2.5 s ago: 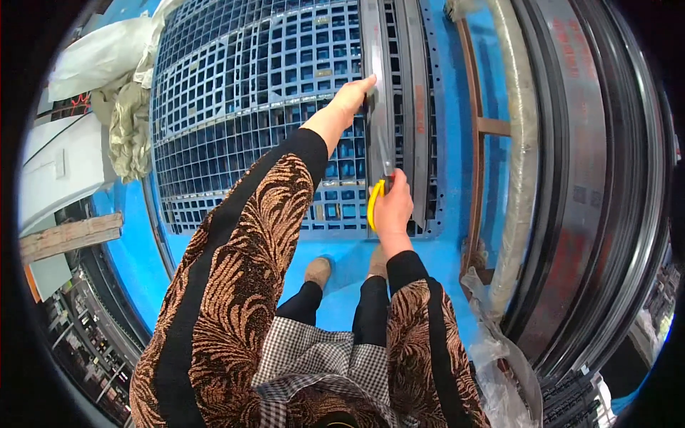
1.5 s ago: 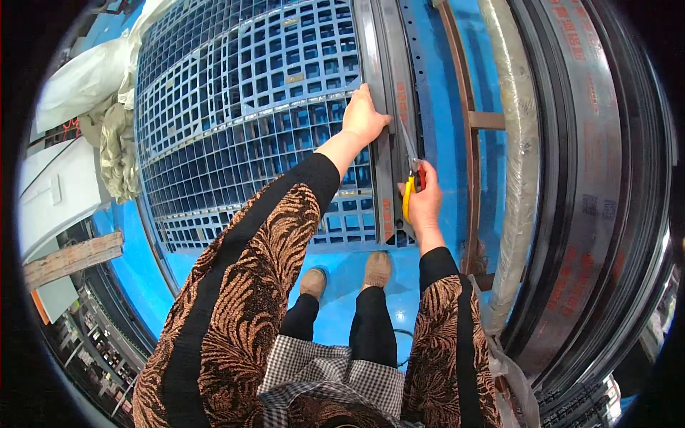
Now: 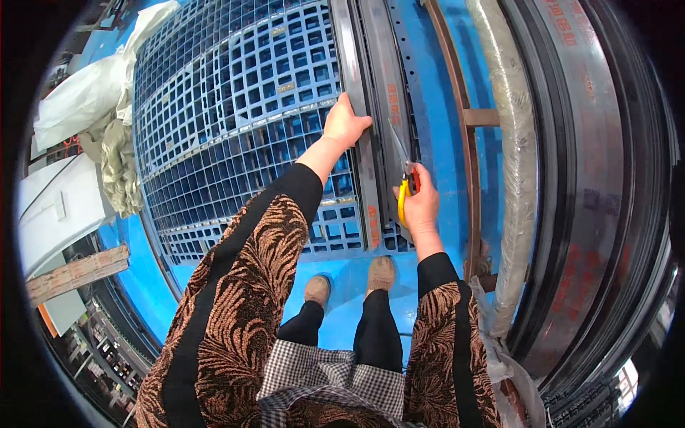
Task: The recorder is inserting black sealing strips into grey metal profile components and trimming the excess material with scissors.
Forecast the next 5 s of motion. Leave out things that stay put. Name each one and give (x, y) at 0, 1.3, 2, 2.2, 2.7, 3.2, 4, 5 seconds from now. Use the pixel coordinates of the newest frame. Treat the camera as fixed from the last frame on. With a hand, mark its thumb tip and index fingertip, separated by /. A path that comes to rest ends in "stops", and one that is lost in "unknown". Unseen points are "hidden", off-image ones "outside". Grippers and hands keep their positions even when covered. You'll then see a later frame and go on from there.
scissors with yellow and red handles: (406, 177) (378, 427) outside outside outside (344, 382) outside outside
black sealing strip: (406, 335) (406, 335) (406, 335) (406, 335) (406, 335) (351, 341) outside outside
left hand: (366, 120)/(354, 106) (234, 293)/(233, 283) (258, 322)/(261, 320) (356, 415)/(365, 405) (378, 418)/(383, 409) (371, 368)/(378, 365) outside outside
right hand: (399, 193)/(413, 167) outside/(381, 423) outside outside outside/(326, 426) (350, 382)/(345, 379) outside outside

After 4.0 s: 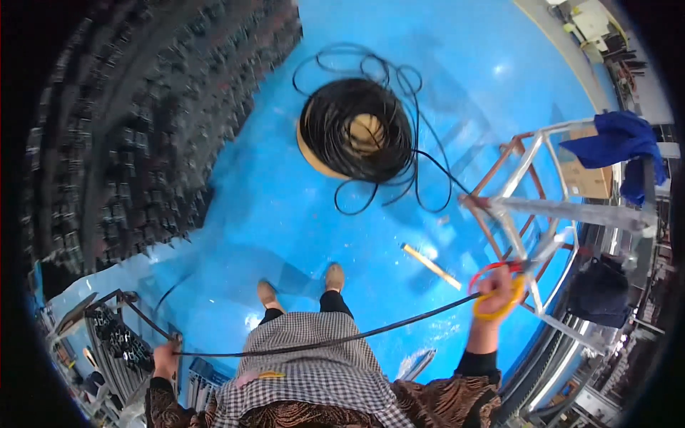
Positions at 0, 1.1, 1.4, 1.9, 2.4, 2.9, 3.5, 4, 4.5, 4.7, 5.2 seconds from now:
black sealing strip: (342, 339) (230, 171) (147, 193) (223, 38) (207, 90) (189, 25) outside (261, 35) (230, 85) (198, 68) (67, 96)
left hand: (176, 350)/(175, 351) (138, 203)/(132, 207) (111, 133)/(105, 136) outside unknown

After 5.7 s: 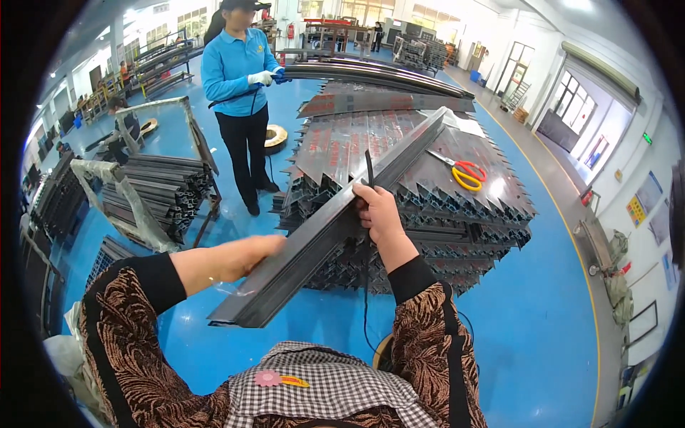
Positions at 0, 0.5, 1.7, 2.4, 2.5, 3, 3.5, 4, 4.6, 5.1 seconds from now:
grey metal profile: (351, 198) (317, 184) (367, 163) (304, 216) (276, 252) (161, 231) (124, 195) (94, 198) (99, 202) (108, 202)
black sealing strip: (370, 182) (394, 206) (421, 247) (386, 165) hidden hidden hidden (128, 269) (146, 251) (154, 257)
left hand: (288, 246)/(295, 256) (271, 237)/(275, 225) (334, 186)/(321, 176) (233, 283)/(253, 243) (218, 292)/(243, 251) (156, 229)/(171, 217) (136, 213)/(145, 211) (107, 193)/(116, 192) (106, 200)/(114, 202) (106, 191)/(114, 193)
right hand: (365, 182)/(364, 193) (399, 209)/(386, 214) (422, 253)/(419, 256) (412, 183)/(396, 145) (418, 206)/(409, 181) (318, 310)/(318, 295) (170, 234)/(177, 228) (121, 234)/(125, 222) (145, 257)/(146, 258) (153, 264)/(152, 270)

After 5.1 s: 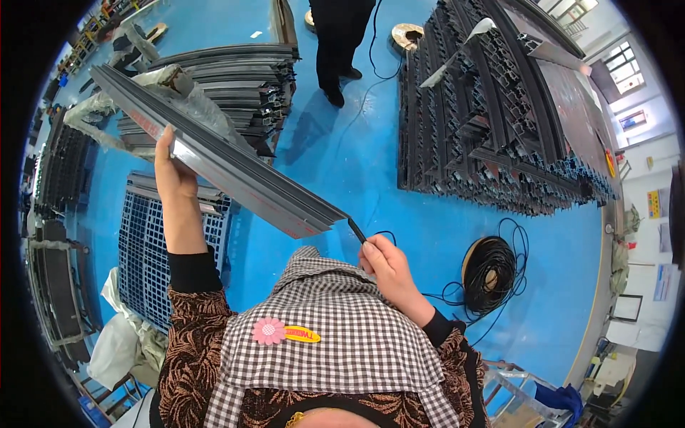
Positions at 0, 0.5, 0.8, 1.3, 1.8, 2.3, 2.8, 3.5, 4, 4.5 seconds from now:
grey metal profile: (214, 158) (213, 159) (213, 160) (209, 164) (208, 170) (207, 170) (209, 168) (210, 168) (205, 174) (196, 174)
black sealing strip: (359, 232) (358, 229) (355, 229) (350, 227) (347, 238) (352, 246) (343, 235) (341, 231) (343, 253) (327, 256)
left hand: (167, 129)/(180, 125) (167, 130)/(181, 126) (167, 129)/(181, 125) (165, 137)/(181, 131) (167, 146)/(184, 139) (170, 149)/(185, 140) (170, 143)/(184, 136) (170, 144)/(184, 137) (165, 148)/(179, 143) (162, 151)/(177, 147)
right hand: (366, 246)/(360, 256) (363, 243)/(360, 249) (366, 241)/(361, 240) (365, 245)/(361, 241) (353, 249)/(352, 250) (367, 261)/(364, 266) (354, 249)/(353, 252) (346, 247)/(346, 252) (354, 263)/(352, 265) (340, 270)/(336, 273)

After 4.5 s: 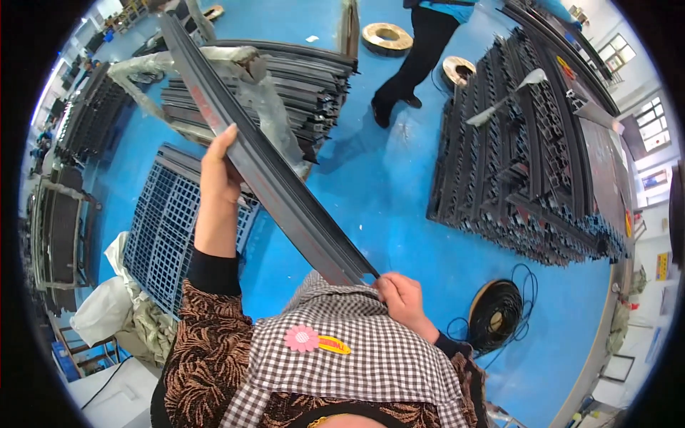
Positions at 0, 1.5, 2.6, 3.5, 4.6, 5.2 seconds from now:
grey metal profile: (257, 163) (256, 168) (256, 170) (251, 179) (244, 189) (253, 163)
black sealing strip: (371, 271) (374, 279) (368, 283) (361, 279) (376, 326) (370, 274)
left hand: (228, 130)/(242, 130) (226, 129)/(239, 128) (224, 130)/(237, 131) (215, 129)/(227, 126) (211, 126)/(223, 126) (224, 126)/(238, 128)
right hand: (381, 286)/(377, 288) (383, 292)/(379, 294) (377, 292)/(372, 297) (363, 289)/(360, 290) (508, 362)/(514, 366) (344, 237)/(359, 233)

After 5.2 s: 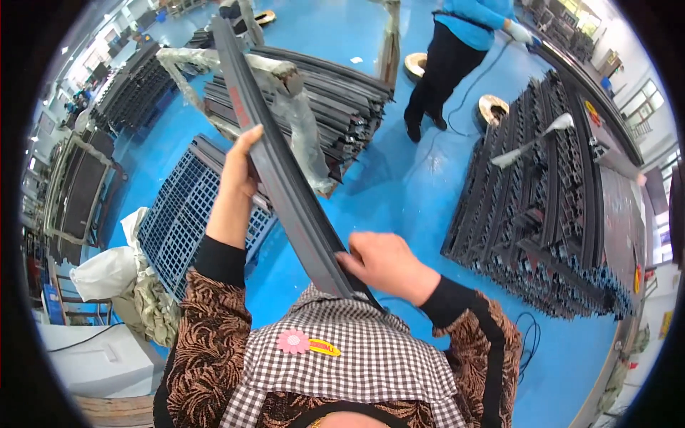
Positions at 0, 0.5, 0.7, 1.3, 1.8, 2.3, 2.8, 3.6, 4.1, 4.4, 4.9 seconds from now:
grey metal profile: (278, 171) (273, 160) (272, 166) (281, 172) (274, 167) (272, 156) (271, 153) (271, 154) (270, 129) (269, 117) (292, 102)
black sealing strip: (366, 292) (363, 287) (357, 285) (366, 293) (360, 291) (358, 286) (352, 284) (357, 283) (380, 280) (360, 281) hidden
left hand: (258, 133)/(271, 137) (259, 131)/(272, 135) (258, 135)/(271, 139) (257, 130)/(270, 134) (256, 135)/(268, 138) (264, 143)/(270, 135) (262, 142)/(269, 135) (263, 145)/(269, 137) (254, 105)/(265, 105) (295, 174)/(302, 159) (320, 216)/(328, 192)
right hand: (348, 254)/(364, 253) (341, 243)/(352, 243) (324, 222)/(335, 222) (285, 145)/(299, 148) (313, 205)/(331, 204) (328, 220)/(339, 223) (298, 175)/(311, 178) (283, 144)/(298, 142) (329, 232)/(346, 201) (368, 271)/(380, 248) (385, 285)/(396, 274)

